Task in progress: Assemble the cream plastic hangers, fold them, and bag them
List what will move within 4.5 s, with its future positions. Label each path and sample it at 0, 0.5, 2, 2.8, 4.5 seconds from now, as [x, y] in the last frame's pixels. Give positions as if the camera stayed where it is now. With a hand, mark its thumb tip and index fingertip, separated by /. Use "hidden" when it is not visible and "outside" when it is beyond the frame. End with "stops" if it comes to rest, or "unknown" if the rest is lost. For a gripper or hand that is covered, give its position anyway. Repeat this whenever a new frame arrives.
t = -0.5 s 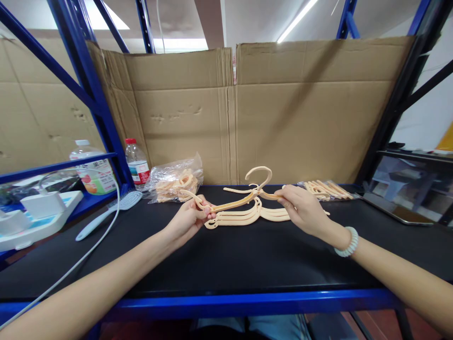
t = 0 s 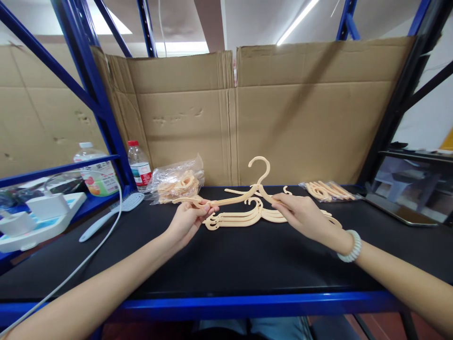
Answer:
cream folding plastic hanger: [258, 189] [269, 182] [262, 209] stops
cream hanger end piece: [287, 191] [287, 191] [287, 191] [287, 191] [286, 178]
left hand: [212, 208]/[208, 204] [193, 193]/[194, 192] [228, 235]/[239, 218] [225, 242]/[245, 240] [231, 241]/[246, 239]
right hand: [276, 204]/[270, 205] [281, 196]/[283, 203] [285, 213]/[284, 216] [302, 187]/[300, 188] [280, 179]/[282, 179]

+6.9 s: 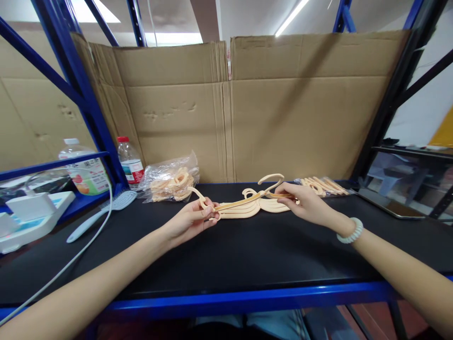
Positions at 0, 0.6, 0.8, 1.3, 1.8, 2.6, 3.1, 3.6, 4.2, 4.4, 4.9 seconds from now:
cream folding plastic hanger: [258, 209] [258, 209] [258, 209] [258, 209] [258, 209] [258, 205] [257, 203] [253, 194] stops
cream folding plastic hanger: [261, 194] [259, 198] [258, 197] [253, 188] [260, 188] [258, 210] [256, 208] [253, 197] stops
stack of cream plastic hangers: [256, 203] [256, 203] [256, 203] [256, 203] [256, 203] [256, 201] [255, 198] [252, 189] stops
cream hanger end piece: [199, 196] [197, 197] [195, 197] [188, 200] hidden hidden hidden hidden hidden hidden hidden
left hand: [215, 212]/[210, 210] [216, 215]/[206, 212] [215, 215]/[205, 211] [210, 207]/[205, 205] [231, 255]/[229, 259] [228, 240]/[236, 218] [219, 216]/[226, 204] [238, 208]/[237, 196] [229, 206]/[239, 197] [237, 221]/[247, 212] [238, 225]/[246, 217]
right hand: [280, 198]/[278, 200] [278, 202]/[274, 203] [277, 205]/[272, 205] [275, 202]/[269, 201] [279, 201]/[278, 204] [275, 216]/[266, 199] [264, 212]/[264, 198] [260, 200]/[261, 189] [264, 199]/[263, 188] [267, 205]/[260, 197] [270, 200]/[271, 185]

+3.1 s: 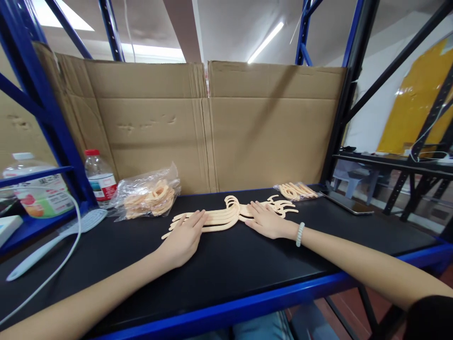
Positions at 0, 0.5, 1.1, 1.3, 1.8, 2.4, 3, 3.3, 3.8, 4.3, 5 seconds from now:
cream folding plastic hanger: [238, 212] [235, 204] [235, 202] [235, 202] [234, 203] [232, 204] stops
cream folding plastic hanger: [239, 217] [236, 207] [237, 205] [236, 205] [236, 206] [233, 207] [234, 208] [234, 208] [234, 208] [234, 208] [235, 199]
stack of cream plastic hangers: [236, 208] [234, 199] [235, 198] [235, 199] [234, 200] [230, 200] stops
left hand: [201, 230]/[209, 217] [221, 219]/[220, 206] [212, 217]/[222, 207] [220, 233]/[229, 222] [221, 237]/[229, 228] [221, 237]/[229, 229] [222, 239]/[230, 228] [222, 240]/[229, 228] [223, 241]/[229, 229] [222, 241]/[229, 229] [221, 225]/[220, 228]
right hand: [246, 221]/[246, 207] [242, 209]/[244, 199] [246, 208]/[245, 197] [248, 213]/[242, 206] [251, 208]/[252, 194] [246, 207]/[247, 195] [255, 214]/[251, 206] [255, 214]/[252, 209] [256, 213]/[251, 209] [256, 211]/[251, 211] [255, 207]/[255, 209]

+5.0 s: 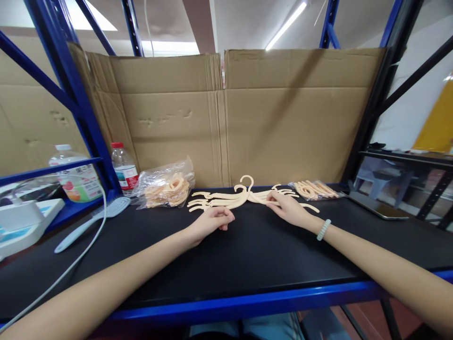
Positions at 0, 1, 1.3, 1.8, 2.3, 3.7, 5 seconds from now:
cream folding plastic hanger: [248, 194] [245, 194] [245, 192] [241, 191] [239, 190] [249, 226] [245, 229]
left hand: [234, 219]/[233, 222] [227, 219]/[233, 209] [226, 212]/[230, 209] [225, 208]/[226, 207] [226, 209]/[226, 208] [237, 214]/[233, 210] [241, 215]/[239, 210]
right hand: [269, 203]/[269, 205] [267, 207]/[261, 204] [266, 209]/[259, 205] [274, 196]/[275, 197] [276, 196]/[269, 195] [263, 210]/[265, 206] [254, 237]/[247, 231]

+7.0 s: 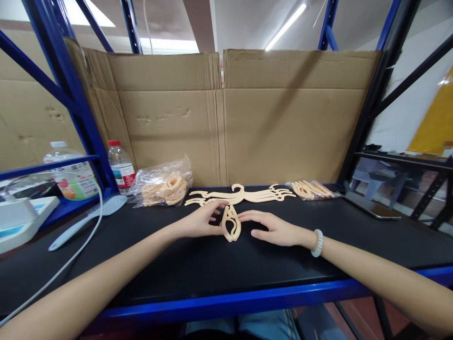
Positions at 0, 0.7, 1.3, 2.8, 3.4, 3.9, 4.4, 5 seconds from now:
cream folding plastic hanger: [243, 197] [243, 197] [243, 198] [237, 190] [237, 191] [240, 191] [246, 227] [243, 224]
left hand: [225, 232]/[230, 207] [211, 214]/[217, 216] [212, 216]/[218, 217] [220, 211]/[221, 198] [222, 204]/[218, 201] [221, 201]/[214, 195] [233, 212]/[230, 207] [237, 213]/[235, 205]
right hand: [251, 233]/[237, 221] [255, 228]/[243, 223] [269, 207]/[261, 199] [269, 199]/[261, 197] [271, 195]/[267, 195] [272, 191]/[269, 185] [259, 207]/[262, 205] [251, 221]/[240, 210]

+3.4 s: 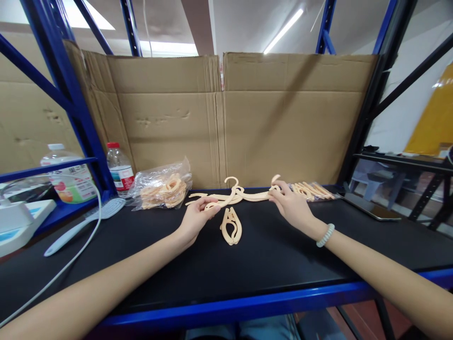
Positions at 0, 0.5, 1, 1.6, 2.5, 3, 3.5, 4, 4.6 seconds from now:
cream folding plastic hanger: [238, 194] [241, 193] [247, 230] [244, 227] [242, 234] [257, 222] [251, 222] stops
left hand: [222, 207]/[219, 203] [221, 204]/[215, 198] [234, 214]/[231, 209] [238, 216]/[236, 207] [239, 221]/[234, 211] [234, 230]/[235, 218] [235, 243]/[239, 234] [234, 242]/[238, 235] [228, 221]/[226, 217]
right hand: [272, 197]/[268, 197] [273, 193]/[270, 187] [260, 209]/[263, 207] [253, 224]/[241, 212] [254, 233]/[240, 225] [255, 214]/[250, 213] [255, 244]/[241, 222] [252, 246]/[241, 228] [265, 201]/[260, 197]

